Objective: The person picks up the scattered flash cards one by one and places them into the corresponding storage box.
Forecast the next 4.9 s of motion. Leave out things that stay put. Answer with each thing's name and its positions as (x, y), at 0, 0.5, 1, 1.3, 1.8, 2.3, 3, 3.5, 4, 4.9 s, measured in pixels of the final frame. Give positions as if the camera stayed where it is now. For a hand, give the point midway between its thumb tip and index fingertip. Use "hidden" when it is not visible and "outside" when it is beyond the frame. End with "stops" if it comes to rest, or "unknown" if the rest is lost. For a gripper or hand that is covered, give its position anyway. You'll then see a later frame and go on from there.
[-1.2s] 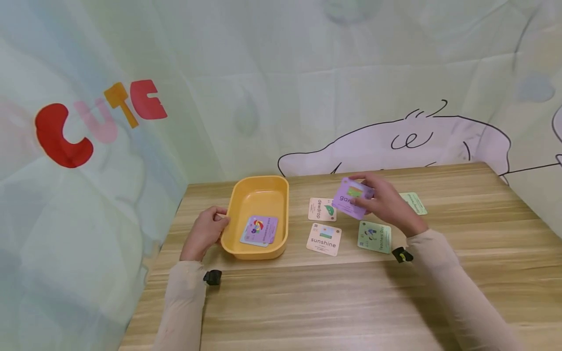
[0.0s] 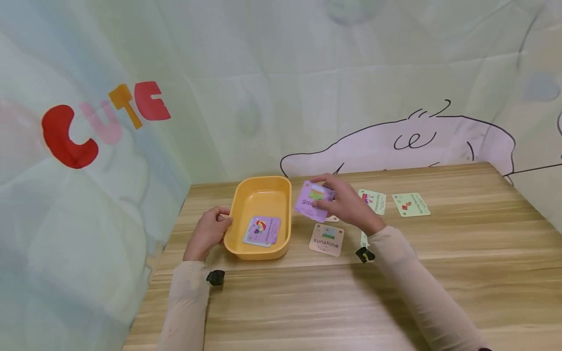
purple garden flash card: (314, 201) (300, 203) (286, 204) (280, 207) (274, 209) (268, 210) (266, 211) (266, 213) (261, 231) (257, 236)
right hand: (300, 193) (286, 195) (273, 196) (266, 199) (261, 201) (255, 202) (254, 203) (254, 206) stops

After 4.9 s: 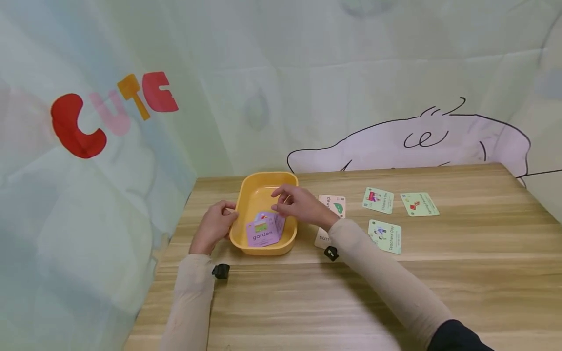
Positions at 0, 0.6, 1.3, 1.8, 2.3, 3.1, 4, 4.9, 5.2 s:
right hand: (263, 203) (284, 204) (319, 199) (343, 194) (367, 192) (395, 189) (405, 192) (404, 199) (404, 198)

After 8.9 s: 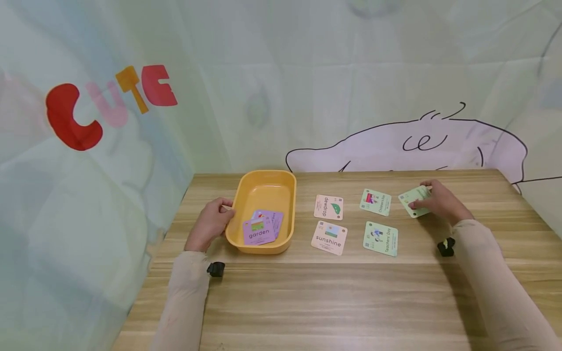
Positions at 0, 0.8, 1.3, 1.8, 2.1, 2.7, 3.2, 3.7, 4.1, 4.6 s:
green flash card with red firecracker picture: (417, 201) (420, 202) (422, 203) (422, 202) (424, 200) (424, 198) (422, 195) (417, 191) (410, 188) (400, 184)
right hand: (402, 194) (405, 193) (409, 195) (410, 193) (412, 190) (413, 188) (410, 185) (406, 179) (399, 177) (389, 174)

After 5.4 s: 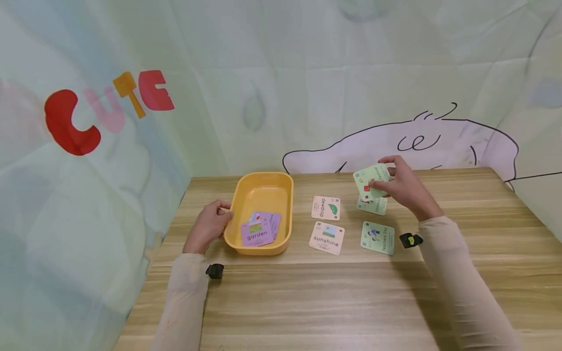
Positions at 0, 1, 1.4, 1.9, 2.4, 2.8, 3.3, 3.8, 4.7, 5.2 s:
green flash card with red firecracker picture: (372, 181) (344, 182) (334, 183) (321, 185) (309, 189) (302, 191) (291, 194) (276, 202) (268, 207) (267, 208)
right hand: (363, 172) (335, 173) (325, 174) (311, 176) (299, 178) (292, 181) (281, 185) (266, 193) (258, 197) (258, 199)

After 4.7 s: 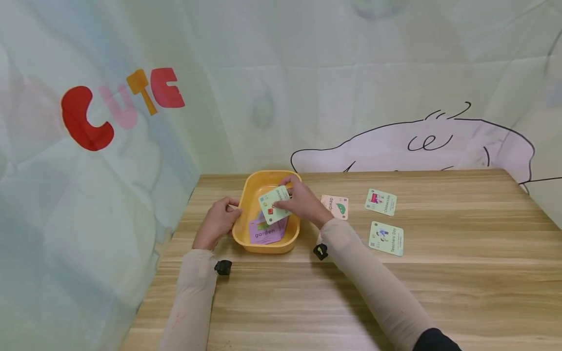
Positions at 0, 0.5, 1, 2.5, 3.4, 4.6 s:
green flash card with red firecracker picture: (276, 205) (275, 206) (275, 207) (275, 208) (275, 208) (262, 225)

